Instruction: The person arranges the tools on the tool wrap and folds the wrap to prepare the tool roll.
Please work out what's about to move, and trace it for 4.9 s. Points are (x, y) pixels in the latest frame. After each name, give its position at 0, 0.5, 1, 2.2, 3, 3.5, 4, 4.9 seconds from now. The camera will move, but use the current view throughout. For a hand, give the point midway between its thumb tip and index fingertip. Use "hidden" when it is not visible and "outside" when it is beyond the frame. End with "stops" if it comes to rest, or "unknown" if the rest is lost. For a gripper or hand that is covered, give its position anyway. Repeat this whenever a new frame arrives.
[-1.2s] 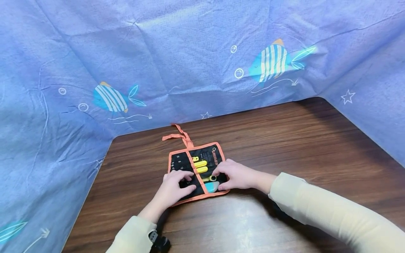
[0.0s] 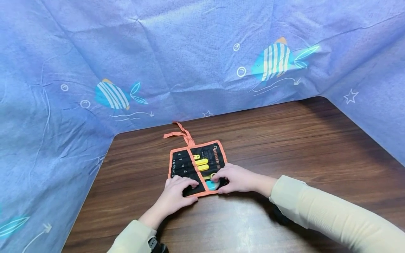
left hand: (198, 193) (196, 188) (194, 179) stops
right hand: (214, 188) (213, 183) (208, 182) (206, 174) stops

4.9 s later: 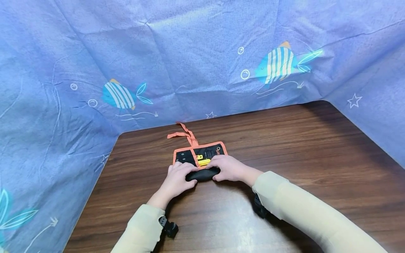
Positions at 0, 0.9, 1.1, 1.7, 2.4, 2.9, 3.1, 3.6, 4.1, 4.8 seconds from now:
left hand: (199, 176) (201, 181) (201, 178) (199, 173) (197, 167) stops
right hand: (209, 175) (213, 177) (213, 175) (212, 172) (210, 167) stops

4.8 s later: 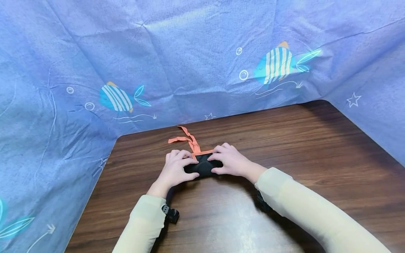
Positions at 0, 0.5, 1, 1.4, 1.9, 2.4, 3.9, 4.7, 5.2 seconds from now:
left hand: (198, 170) (198, 167) (197, 166) (197, 165) (197, 165) (197, 165) (198, 163) stops
right hand: (209, 167) (210, 165) (210, 164) (210, 163) (212, 161) (210, 161) (210, 165) (209, 160) (214, 157)

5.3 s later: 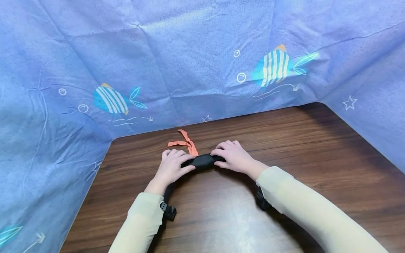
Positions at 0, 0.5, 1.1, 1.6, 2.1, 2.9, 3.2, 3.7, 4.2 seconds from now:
left hand: (194, 163) (192, 163) (189, 163) (188, 162) (183, 164) (177, 165) (175, 165) (174, 164) (169, 165)
right hand: (212, 160) (213, 159) (214, 156) (216, 156) (218, 157) (220, 157) (220, 156) (225, 155) (245, 149)

